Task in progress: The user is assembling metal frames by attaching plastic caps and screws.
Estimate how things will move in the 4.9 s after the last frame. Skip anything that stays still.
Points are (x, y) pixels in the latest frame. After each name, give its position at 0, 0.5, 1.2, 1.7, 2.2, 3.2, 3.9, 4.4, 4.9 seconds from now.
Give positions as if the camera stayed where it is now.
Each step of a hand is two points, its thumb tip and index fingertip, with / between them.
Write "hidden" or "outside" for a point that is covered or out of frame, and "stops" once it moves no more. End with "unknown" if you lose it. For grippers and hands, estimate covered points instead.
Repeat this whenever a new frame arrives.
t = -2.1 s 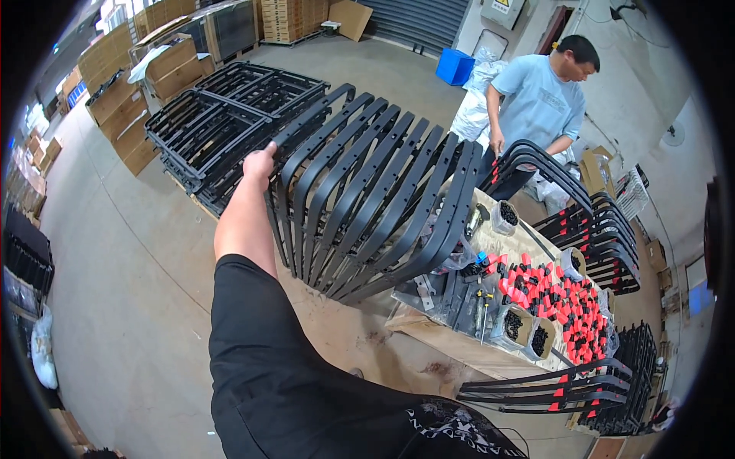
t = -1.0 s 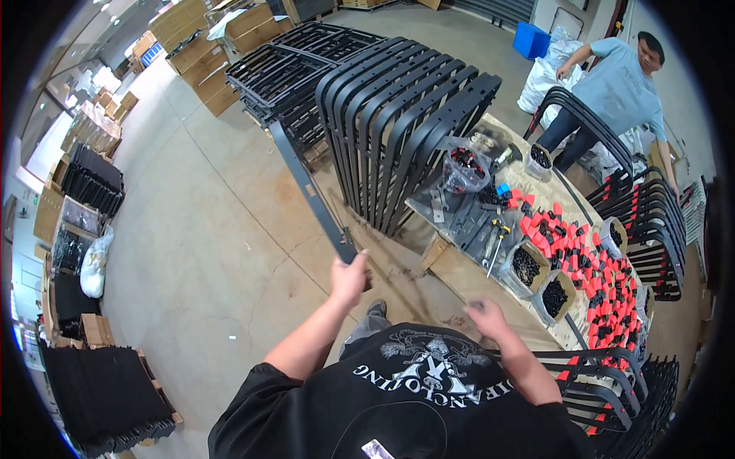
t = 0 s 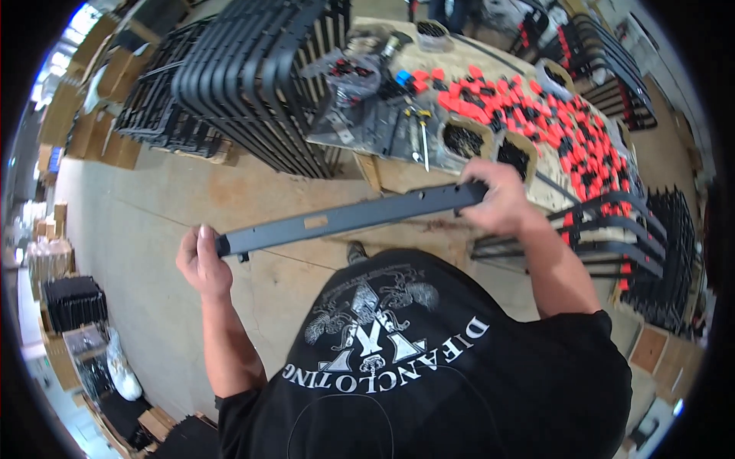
black U-shaped metal frame: (350, 217) (466, 167) (450, 120) (451, 110) (452, 122) (460, 127) stops
handful of black screws: hidden hidden hidden hidden hidden hidden (541, 168) (543, 243) (529, 242)
left hand: (205, 228)/(216, 244) (333, 120)/(330, 138) (324, 81)/(323, 95) (339, 79)/(333, 97) (336, 82)/(332, 98) (330, 193)/(332, 198) (462, 153)/(459, 146) (454, 159)/(449, 158) (456, 156)/(453, 151)
right hand: (463, 207)/(466, 189) (533, 207)/(541, 197) (517, 158)/(522, 145) (522, 154)/(530, 143) (535, 192)/(542, 190) (498, 172)/(496, 172) (544, 159)/(537, 161) (544, 228)/(542, 233) (530, 224)/(529, 229)

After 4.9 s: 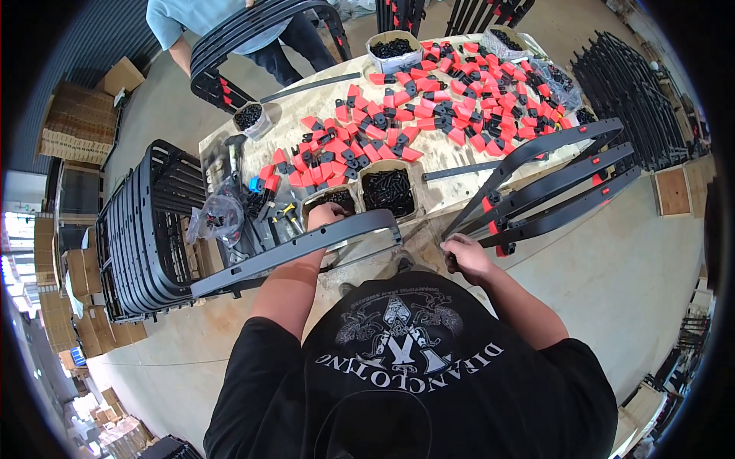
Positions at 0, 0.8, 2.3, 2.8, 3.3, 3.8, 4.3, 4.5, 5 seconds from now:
red and black plastic cap: hidden hidden (270, 227) (300, 243) (333, 261) (325, 297) (350, 276) (376, 271) (395, 272)
red and black plastic cap: hidden hidden (290, 231) (317, 209) (345, 225) stops
handful of black screws: (451, 262) (388, 278) (447, 268) (446, 261) (430, 268) (403, 283) (424, 277) (430, 268) (416, 251)
left hand: (342, 220)/(339, 214) (327, 242)/(322, 233) (284, 224)/(286, 210) (335, 213)/(330, 215) (335, 243)/(338, 252) (324, 280)/(334, 289) (349, 271)/(349, 269) (366, 264)/(373, 261) (391, 272)/(393, 260)
right hand: (443, 244)/(445, 248) (382, 260)/(383, 272) (443, 253)/(443, 262) (440, 246)/(440, 253) (429, 256)/(418, 257) (394, 265)/(383, 272) (415, 268)/(413, 266) (423, 263)/(419, 259) (417, 254)/(407, 250)

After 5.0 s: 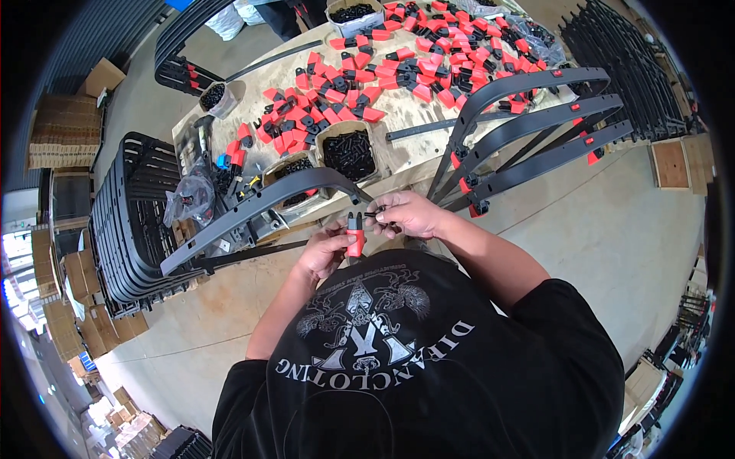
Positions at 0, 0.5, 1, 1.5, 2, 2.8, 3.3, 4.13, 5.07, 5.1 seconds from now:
red and black plastic cap: (355, 236) (359, 221) (365, 222) (363, 221) (363, 219) (363, 212) (354, 200) stops
left hand: (352, 237)/(356, 224) (359, 227)/(361, 215) (366, 228)/(367, 216) (365, 221)/(363, 214) (367, 220)/(367, 213) (361, 213)/(365, 207) (355, 222)/(349, 211) (345, 211)/(345, 210) (346, 195)/(351, 207) (346, 195)/(351, 206)
right hand: (379, 216)/(369, 213) (372, 197)/(371, 201) (373, 192)/(367, 196) (376, 190)/(375, 195) (376, 192)/(374, 195) (363, 189)/(370, 201) (377, 176)/(356, 211) (363, 195)/(363, 209) (362, 204)/(371, 199) (362, 204)/(371, 199)

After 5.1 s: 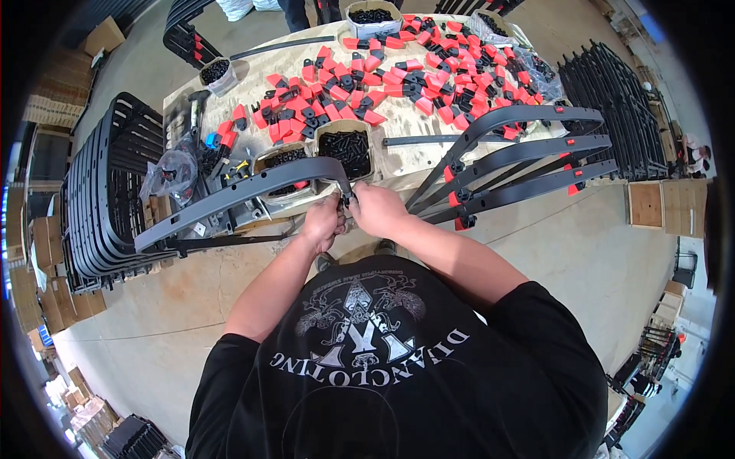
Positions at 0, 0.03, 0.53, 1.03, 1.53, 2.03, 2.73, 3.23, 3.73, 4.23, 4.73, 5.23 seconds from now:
red and black plastic cap: (299, 185) (299, 185) (299, 185) (299, 185) (299, 185) (307, 200) (322, 226) (272, 247) (223, 267) (219, 264) (205, 251) (203, 256)
handful of black screws: hidden hidden hidden hidden hidden hidden (357, 243) (254, 269) (207, 284) hidden hidden hidden
left hand: (337, 193)/(340, 205) (337, 193)/(341, 205) (324, 192)/(329, 197) (338, 196)/(339, 209) (338, 196)/(342, 207) (306, 167)/(299, 166) (328, 236)/(305, 200) (258, 274)/(245, 252) (216, 289)/(208, 277) (197, 282)/(199, 283) (186, 253)/(190, 253) (187, 247)/(191, 249)
right hand: (354, 204)/(363, 200) (354, 204)/(363, 200) (353, 204)/(362, 198) (352, 204)/(362, 197) (354, 204)/(361, 198) (372, 211)/(379, 213) (343, 222)/(344, 238) (267, 237)/(248, 251) (218, 261)/(205, 273) (209, 266)/(215, 274) (201, 270)/(209, 256) (200, 266)/(204, 254)

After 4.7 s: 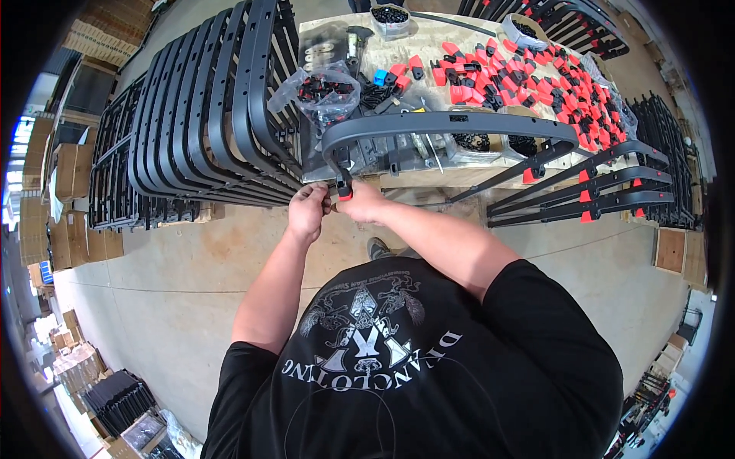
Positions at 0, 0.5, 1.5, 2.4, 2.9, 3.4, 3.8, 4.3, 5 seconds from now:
left hand: (323, 187)/(327, 187) (331, 179)/(334, 182) (363, 225)/(361, 216) (336, 185)/(331, 193) stops
right hand: (336, 211)/(345, 198) (341, 205)/(343, 194) (368, 178)/(351, 198) (348, 184)/(348, 181) (349, 186)/(349, 179) (348, 174)/(350, 188) (347, 176)/(349, 188) (347, 177)/(346, 186) (347, 175)/(346, 178)

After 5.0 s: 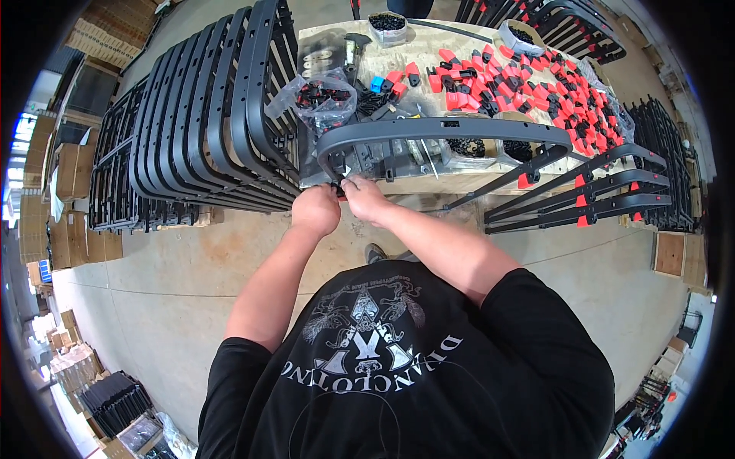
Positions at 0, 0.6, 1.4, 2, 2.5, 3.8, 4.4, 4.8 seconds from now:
yellow T-handle hex key: (417, 119) (406, 144) (388, 183) (334, 219) (304, 200) (305, 197) (313, 192) (305, 196)
silver ratchet wrench: (418, 156) (420, 182) (423, 223) (458, 204) (464, 230) hidden hidden (342, 232)
left hand: (333, 190)/(328, 199) (331, 191)/(326, 200) (353, 208)/(346, 199) (322, 213)/(319, 207) (310, 187)/(301, 184) (327, 184)/(326, 187) stops
right hand: (344, 180)/(344, 183) (404, 157)/(417, 145) (408, 211)/(405, 210) (432, 212)/(436, 215) (447, 220)/(449, 230) (353, 207)/(363, 197) (356, 207)/(362, 204) (344, 205)/(345, 211)

